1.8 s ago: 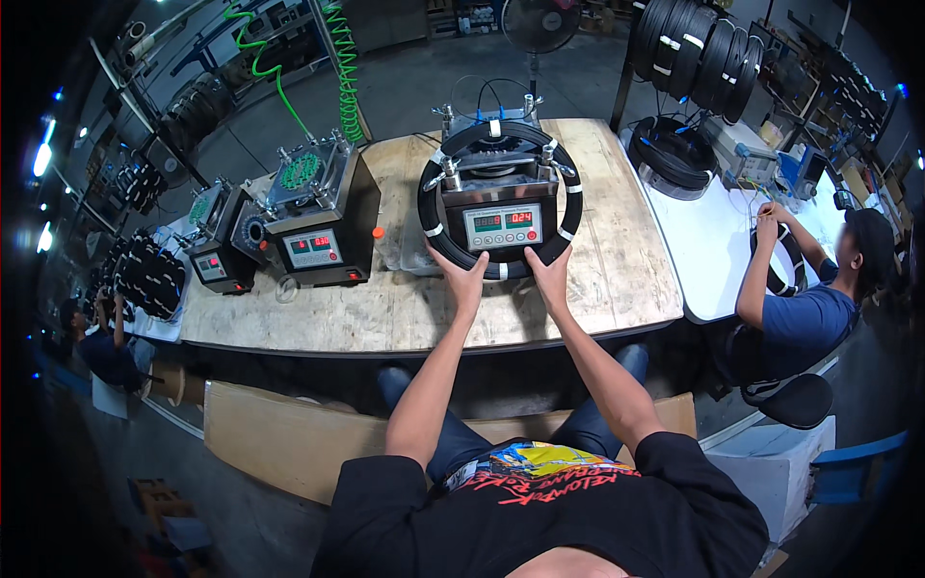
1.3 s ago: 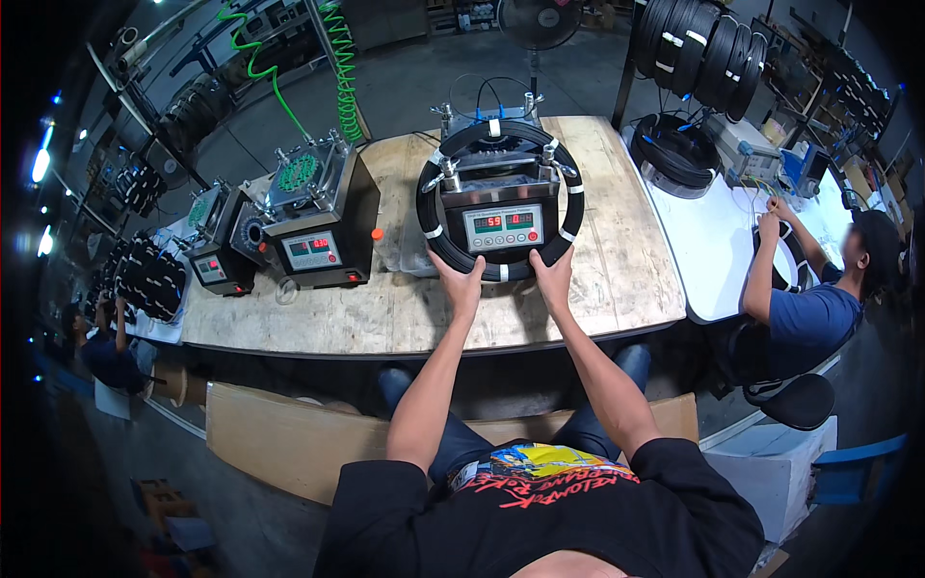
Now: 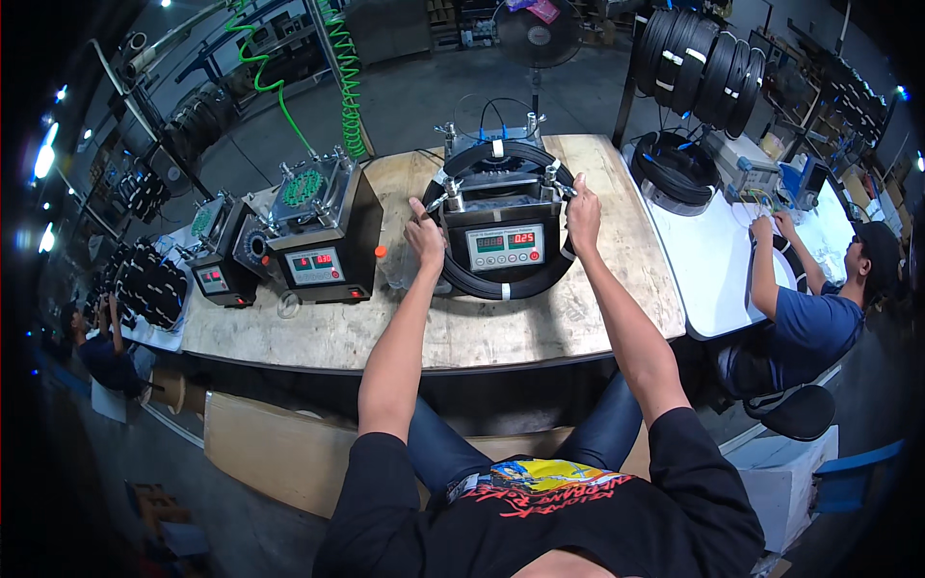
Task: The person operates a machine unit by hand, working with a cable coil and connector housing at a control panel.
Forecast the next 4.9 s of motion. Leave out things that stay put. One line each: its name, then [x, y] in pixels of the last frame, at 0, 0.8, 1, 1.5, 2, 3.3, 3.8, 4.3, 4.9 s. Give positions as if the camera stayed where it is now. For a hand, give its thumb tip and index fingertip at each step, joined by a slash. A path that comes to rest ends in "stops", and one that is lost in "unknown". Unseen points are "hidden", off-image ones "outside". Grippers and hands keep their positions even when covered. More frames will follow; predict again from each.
left hand: [413, 197]/[437, 227] [435, 165]/[439, 161] [467, 170]/[464, 151] [465, 167]/[464, 148] [465, 167]/[463, 148] [436, 194]/[427, 179] [433, 213]/[430, 219] [439, 219]/[436, 227] [444, 238]/[416, 241]
right hand: [581, 177]/[571, 198] [560, 152]/[557, 151] [528, 163]/[536, 146] [529, 161]/[536, 144] [530, 161]/[537, 143] [561, 182]/[570, 170] [565, 197]/[573, 192] [573, 217]/[577, 214] [561, 219]/[570, 210]

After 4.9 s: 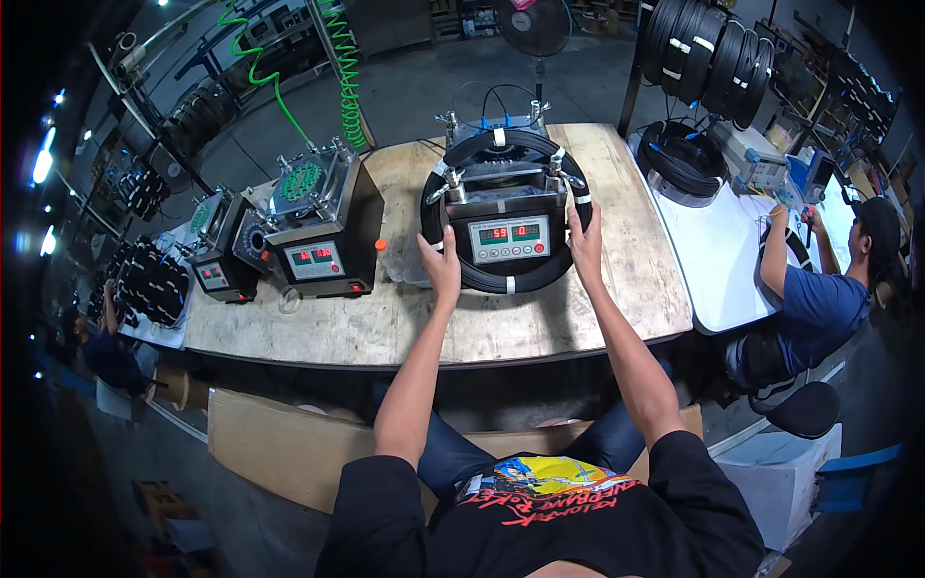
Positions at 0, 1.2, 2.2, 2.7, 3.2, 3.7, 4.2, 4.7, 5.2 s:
left hand: [448, 229]/[420, 232] [420, 220]/[418, 212] [438, 196]/[443, 170] [437, 194]/[443, 169] [438, 191]/[443, 168] [441, 186]/[445, 165] [428, 126]/[438, 130] [455, 107]/[453, 123] [443, 113]/[443, 116]
right hand: [569, 210]/[578, 201] [577, 208]/[570, 208] [544, 102]/[541, 109] [536, 100]/[557, 91] [524, 115]/[514, 110] [545, 126]/[545, 120] stops

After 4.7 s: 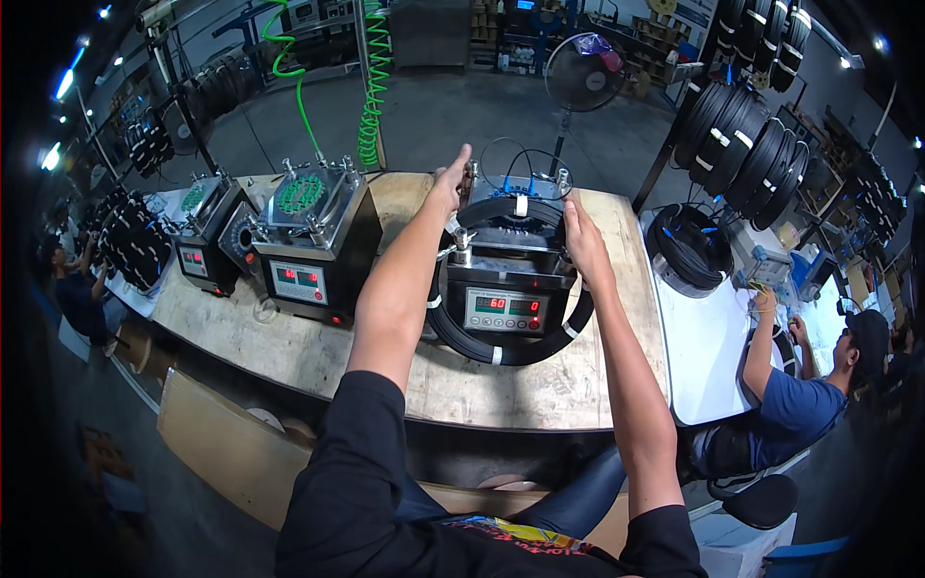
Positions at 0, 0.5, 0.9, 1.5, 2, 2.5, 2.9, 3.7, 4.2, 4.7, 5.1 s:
left hand: [471, 151]/[465, 167] [457, 154]/[456, 156] [464, 144]/[480, 156] [452, 190]/[459, 182] [435, 243]/[431, 245] [464, 264]/[468, 256] [448, 210]/[454, 202] [443, 219]/[451, 210] stops
right hand: [572, 203]/[568, 198] [569, 201]/[565, 196] [567, 203]/[565, 198] [566, 200]/[567, 202] [574, 202]/[569, 211] [578, 209]/[576, 220] [587, 231]/[580, 223] [558, 262]/[593, 240] [556, 261]/[571, 235] [527, 187]/[533, 177] [526, 186]/[535, 179]

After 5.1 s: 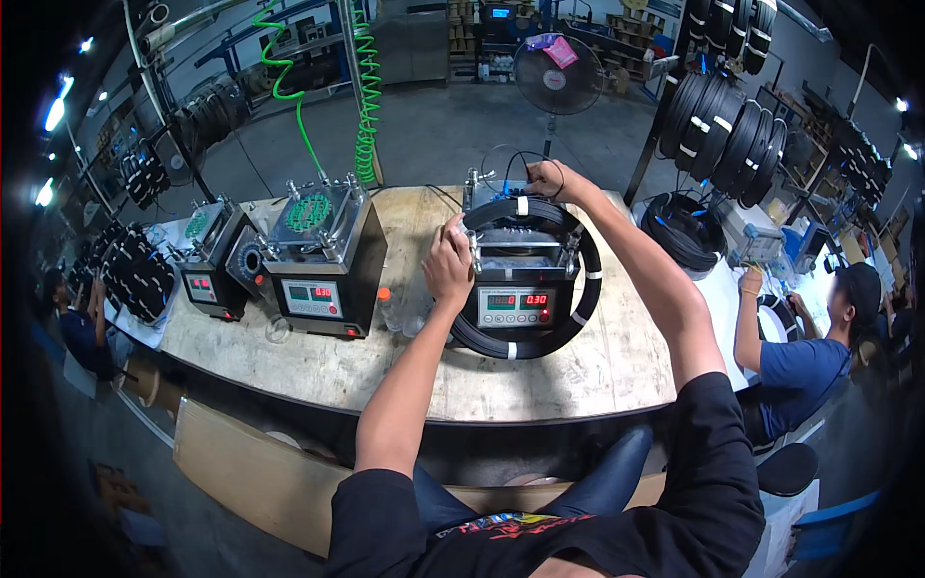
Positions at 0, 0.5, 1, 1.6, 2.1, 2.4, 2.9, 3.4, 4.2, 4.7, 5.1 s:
left hand: [454, 228]/[461, 217] [456, 231]/[461, 218] [450, 233]/[455, 222] [468, 197]/[463, 203] [503, 194]/[491, 186] [507, 184]/[493, 181] [483, 170]/[490, 171] [470, 177]/[457, 150] [429, 237]/[436, 223] [440, 278]/[431, 242] [443, 269]/[430, 232]
right hand: [525, 191]/[533, 184] [525, 195]/[531, 187] [541, 170]/[547, 165] [560, 192]/[562, 185] [559, 193]/[561, 184] [557, 194]/[559, 186] [558, 191]/[560, 181] [571, 180]/[573, 157] [594, 233]/[580, 219] [587, 271]/[592, 244] [588, 261]/[598, 233]

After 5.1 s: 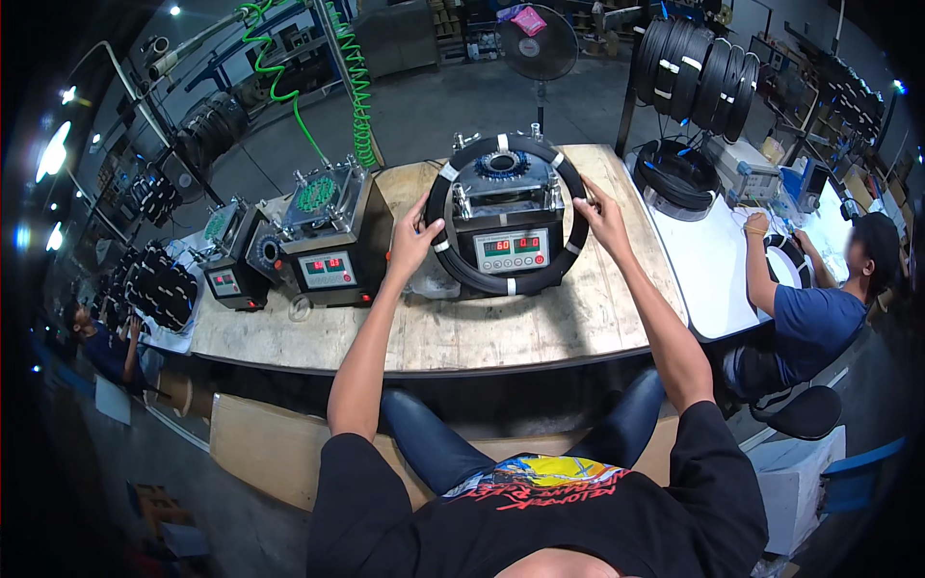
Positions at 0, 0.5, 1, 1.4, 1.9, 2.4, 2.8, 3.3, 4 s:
black cable coil with white tape: [507, 215] [517, 335] [519, 359] stops
square metal fixture plate with blue ring: [502, 165] [502, 165] [502, 165] [502, 165] [506, 166] [500, 149] [490, 136] [456, 127] [456, 127]
left hand: [442, 224]/[427, 193] [452, 333]/[439, 310] [466, 351]/[456, 336] [466, 341]/[453, 321] [462, 188]/[459, 178] [485, 171]/[479, 154] [456, 157]/[461, 152] [448, 160]/[432, 176] [374, 146]/[371, 144]
right hand: [576, 202]/[583, 175] [591, 311]/[598, 285] [577, 336]/[586, 321] [574, 329]/[586, 318] [557, 161]/[558, 164] [532, 138]/[534, 147] [526, 125]/[530, 123] [550, 157]/[545, 147] [558, 158]/[544, 144]

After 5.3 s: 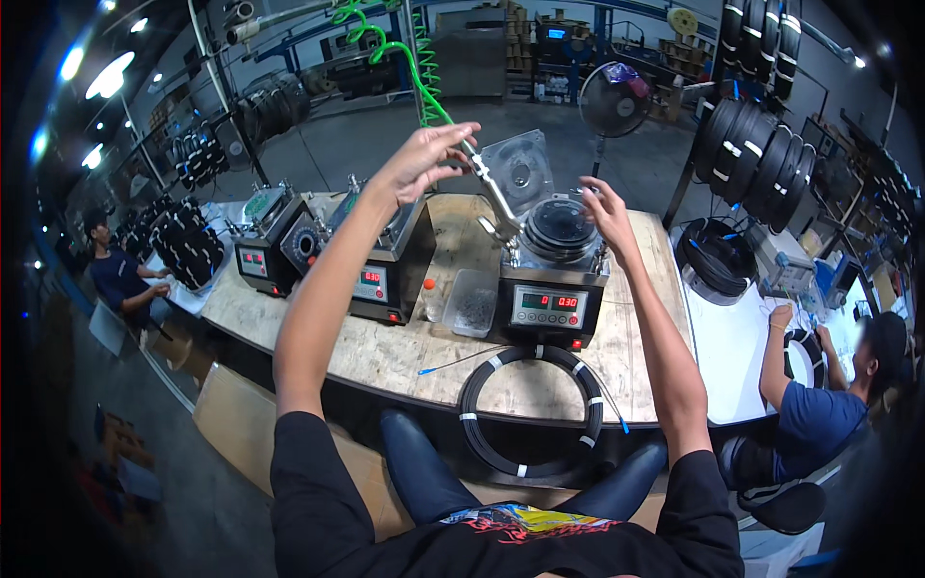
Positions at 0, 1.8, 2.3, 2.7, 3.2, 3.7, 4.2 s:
metal spray gun on green hose: [494, 199] [576, 163] [559, 151] [579, 161] [597, 177] [589, 177] [570, 185]
round black polishing pad: [559, 223] [559, 223] [559, 223] [559, 223] [565, 221] [564, 220] [521, 178]
left hand: [468, 131]/[478, 131] [519, 218]/[494, 185] [525, 218]/[499, 187] [543, 228]/[552, 202] [545, 242]/[566, 230] [544, 235]/[561, 232] [511, 191]/[507, 164]
right hand: [583, 193]/[579, 181] [569, 164]/[561, 160] [555, 156]/[549, 145] [564, 172]/[562, 168] [579, 184]/[578, 181] [578, 187]/[575, 182] [558, 190]/[551, 181]

